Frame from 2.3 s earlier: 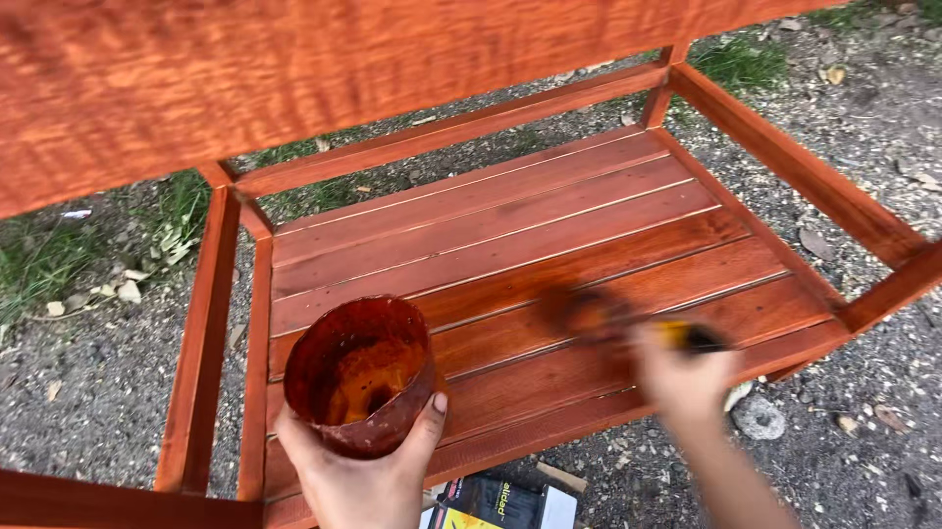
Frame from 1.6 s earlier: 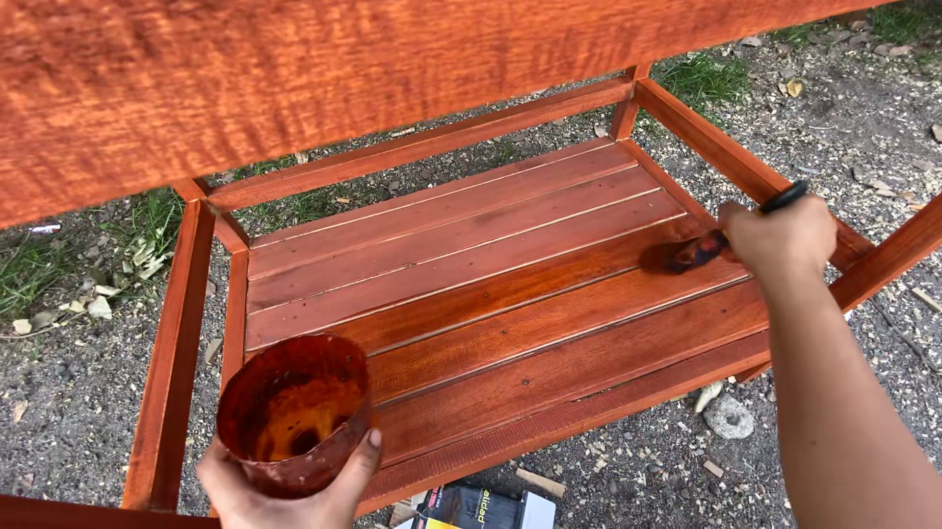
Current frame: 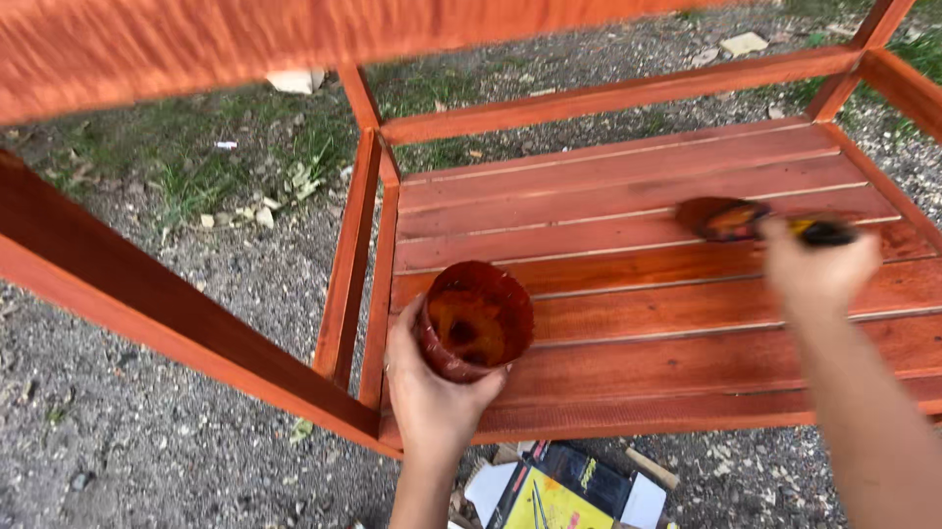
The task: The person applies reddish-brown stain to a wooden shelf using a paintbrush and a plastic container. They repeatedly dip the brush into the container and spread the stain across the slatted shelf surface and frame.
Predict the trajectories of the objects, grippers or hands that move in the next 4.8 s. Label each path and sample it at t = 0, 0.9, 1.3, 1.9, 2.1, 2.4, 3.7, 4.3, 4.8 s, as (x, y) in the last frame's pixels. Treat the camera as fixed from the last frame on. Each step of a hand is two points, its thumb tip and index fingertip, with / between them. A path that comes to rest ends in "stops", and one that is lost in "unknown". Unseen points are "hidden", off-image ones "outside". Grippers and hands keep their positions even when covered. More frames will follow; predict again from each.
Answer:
red-stained plastic container: (474, 322) (490, 283) (459, 317) (430, 336) (431, 350) (435, 373) (437, 378) (437, 370) (474, 340)
paintbrush with yellow and black handle: (768, 225) (626, 253) (631, 219) (770, 198) (568, 213) (520, 211) (446, 205) (505, 217) (854, 204)
left hand: (502, 363)/(419, 300) (516, 326)/(442, 257) (496, 354)/(402, 297) (479, 366)/(368, 323) (481, 383)/(372, 352) (484, 400)/(375, 371) (486, 399)/(375, 374) (491, 386)/(379, 374) (534, 370)/(426, 334)
right hand: (764, 215)/(804, 225) (627, 250)/(635, 245) (640, 212)/(644, 212) (771, 178)/(797, 169) (570, 202)/(591, 197) (511, 203)/(533, 200) (437, 197)/(448, 206) (500, 207)/(520, 216) (847, 206)/(885, 205)

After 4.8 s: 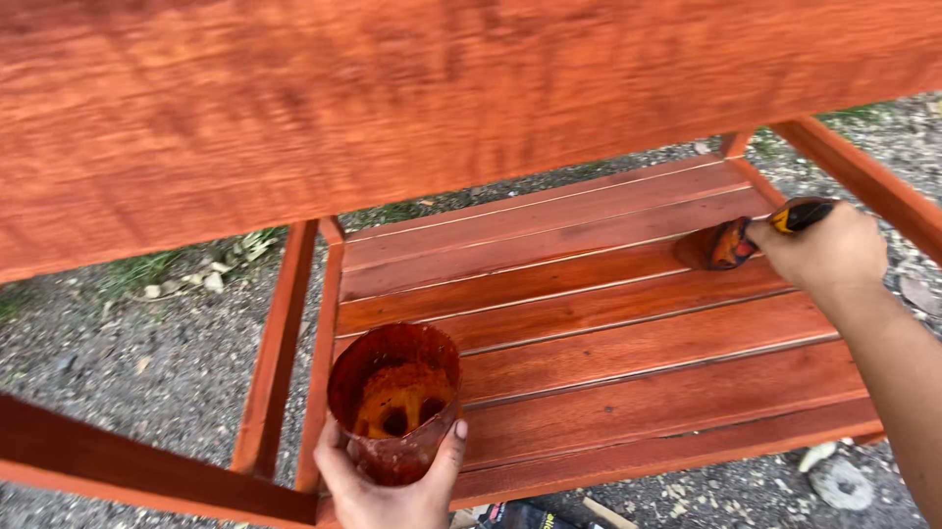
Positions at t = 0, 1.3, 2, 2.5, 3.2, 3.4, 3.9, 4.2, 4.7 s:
red-stained plastic container: (395, 401) (498, 372) (526, 366) (511, 355) (434, 353) (393, 369) (384, 373) (374, 381) (369, 396)
paintbrush with yellow and black handle: (757, 232) (825, 250) (801, 263) (694, 268) (737, 262) (737, 241) (748, 216) (511, 283) (808, 239)
left hand: (455, 426)/(346, 400) (552, 400)/(449, 358) (577, 400)/(476, 346) (567, 387)/(466, 340) (492, 385)/(390, 352) (453, 392)/(348, 363) (440, 397)/(334, 372) (434, 405)/(323, 378) (425, 426)/(307, 402)
right hand: (750, 234)/(783, 231) (814, 252)/(827, 241) (800, 263)/(818, 263) (697, 278)/(711, 274) (718, 269)/(727, 261) (720, 240)/(744, 238) (732, 210)/(766, 213) (499, 287)/(529, 282) (792, 236)/(830, 241)

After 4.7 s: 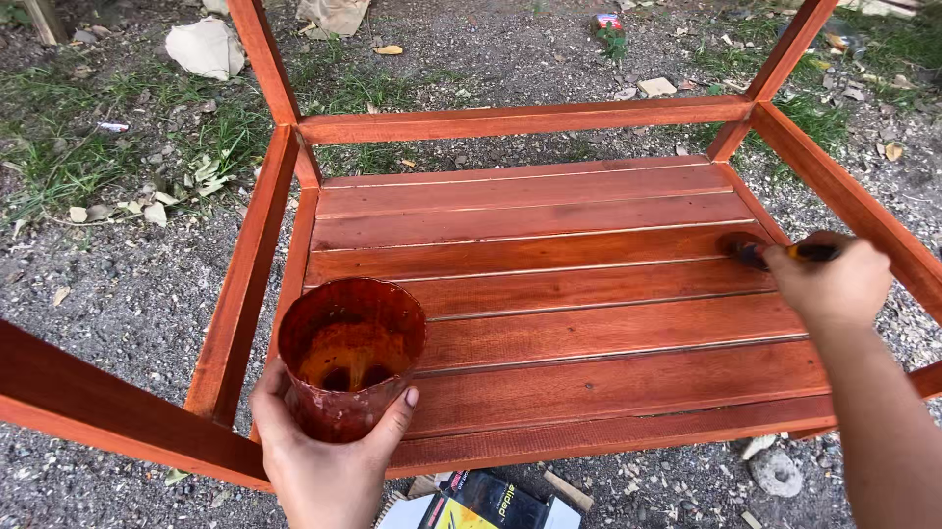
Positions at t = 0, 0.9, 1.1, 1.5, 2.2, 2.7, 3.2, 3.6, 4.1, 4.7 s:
red-stained plastic container: (350, 357) (419, 351) (384, 340) (434, 358) (507, 388) (432, 276) (412, 292) (429, 286) (497, 267) (474, 274)
paintbrush with yellow and black handle: (777, 251) (661, 317) (503, 374) (790, 359) (565, 415) (551, 219) (678, 225) (625, 220) (637, 194) (559, 183)
left hand: (408, 393)/(280, 358) (458, 394)/(352, 337) (440, 381)/(314, 339) (468, 410)/(376, 335) (498, 411)/(478, 338) (468, 320)/(376, 269) (451, 335)/(359, 281) (470, 327)/(372, 273) (534, 311)/(447, 253) (515, 312)/(428, 260)
right hand: (764, 247)/(795, 256) (651, 328)/(664, 323) (513, 382)/(514, 367) (780, 351)/(784, 355) (529, 436)/(531, 397) (548, 209)/(567, 216) (666, 223)/(685, 229) (612, 225)/(633, 224) (614, 196)/(646, 190) (548, 185)/(582, 169)

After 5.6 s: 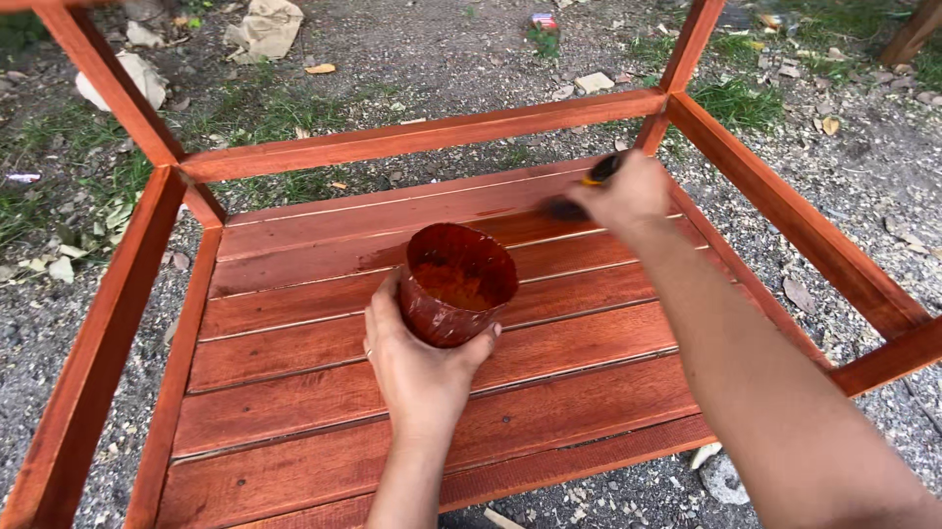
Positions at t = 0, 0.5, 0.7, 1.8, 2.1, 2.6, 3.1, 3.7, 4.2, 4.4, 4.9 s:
red-stained plastic container: (455, 284) (458, 287) (481, 282) (440, 283) (352, 311) (229, 398) (233, 409) (244, 392) (267, 367) (248, 330) (228, 386)
paintbrush with yellow and black handle: (584, 188) (682, 203) (683, 220) (700, 201) (545, 217) (354, 252) (311, 245) (496, 228) (336, 344) (412, 219) (375, 236)
left hand: (493, 331)/(399, 274) (495, 332)/(401, 269) (515, 326)/(428, 262) (479, 327)/(386, 266) (405, 348)/(291, 309) (300, 416)/(136, 406) (283, 445)/(138, 410) (280, 445)/(148, 388) (306, 414)/(189, 351) (297, 378)/(167, 331) (283, 416)/(141, 388)
right hand: (570, 193)/(609, 176) (668, 207)/(688, 207) (677, 216)/(690, 212) (683, 202)/(711, 196) (533, 222)/(550, 217) (343, 261)/(355, 249) (297, 257)/(316, 249) (492, 231)/(489, 229) (321, 375)/(307, 352) (400, 215)/(405, 216) (369, 248)/(389, 233)

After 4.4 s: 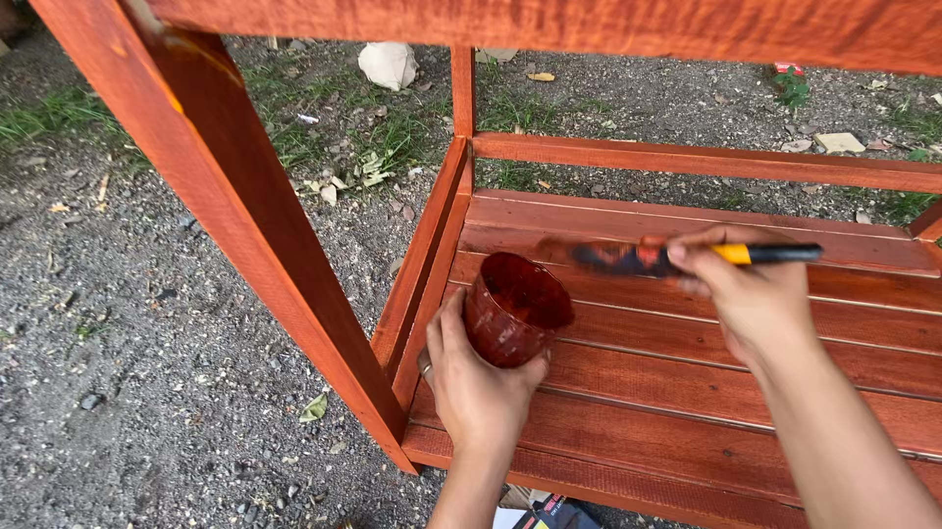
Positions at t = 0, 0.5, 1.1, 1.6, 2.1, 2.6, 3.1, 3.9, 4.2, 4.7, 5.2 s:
red-stained plastic container: (514, 309) (495, 350) (484, 339) (483, 334) (484, 339) (485, 336) (483, 343) (480, 343) stops
paintbrush with yellow and black handle: (684, 256) (602, 254) (610, 201) (506, 216) (525, 214) (495, 201) (508, 212) (563, 239) (578, 238) (559, 241) (635, 250)
left hand: (541, 364)/(454, 288) (530, 393)/(436, 327) (523, 376)/(422, 327) (525, 366)/(414, 332) (525, 371)/(420, 338) (525, 371)/(418, 336) (524, 375)/(418, 337) (523, 376)/(420, 333) (522, 373)/(417, 336) (517, 369)/(424, 334) (520, 368)/(421, 329)
right hand: (673, 248)/(677, 251) (593, 263)/(616, 255) (597, 198)/(623, 188) (502, 219)/(511, 213) (505, 226)/(512, 221) (503, 212)/(507, 203) (503, 228)/(508, 217) (565, 254)/(560, 233) (587, 258)/(570, 235) (560, 261)/(550, 243) (628, 256)/(629, 245)

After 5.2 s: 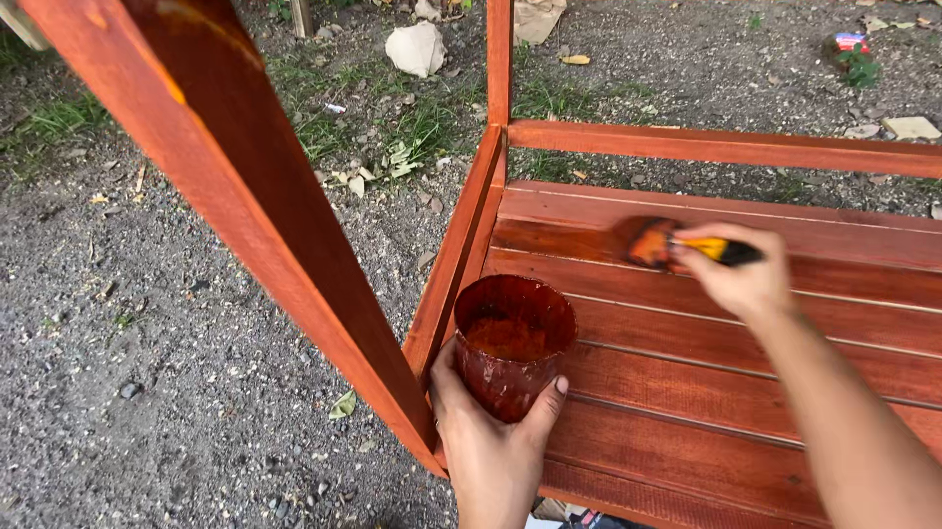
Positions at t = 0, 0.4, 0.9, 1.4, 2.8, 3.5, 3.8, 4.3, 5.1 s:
red-stained plastic container: (512, 347) (512, 347) (508, 348) (508, 347) (603, 326) (571, 315) (562, 324) (586, 354) (650, 391)
paintbrush with yellow and black handle: (686, 245) (774, 282) (534, 210) (558, 229) (867, 325) (876, 275) (793, 309) (841, 340) (781, 418)
left hand: (563, 379)/(453, 332) (561, 379)/(454, 332) (562, 378)/(454, 335) (561, 376)/(457, 339) (671, 365)/(547, 320) (620, 361)/(517, 304) (613, 371)/(507, 308) (634, 411)/(526, 327) (645, 462)/(591, 338)
right hand: (677, 253)/(678, 241) (766, 286)/(766, 270) (531, 210)/(534, 200) (552, 226)/(552, 233) (866, 316)/(880, 326) (890, 244)/(939, 233) (771, 297)/(808, 307) (838, 335)/(860, 338) (733, 432)/(727, 396)

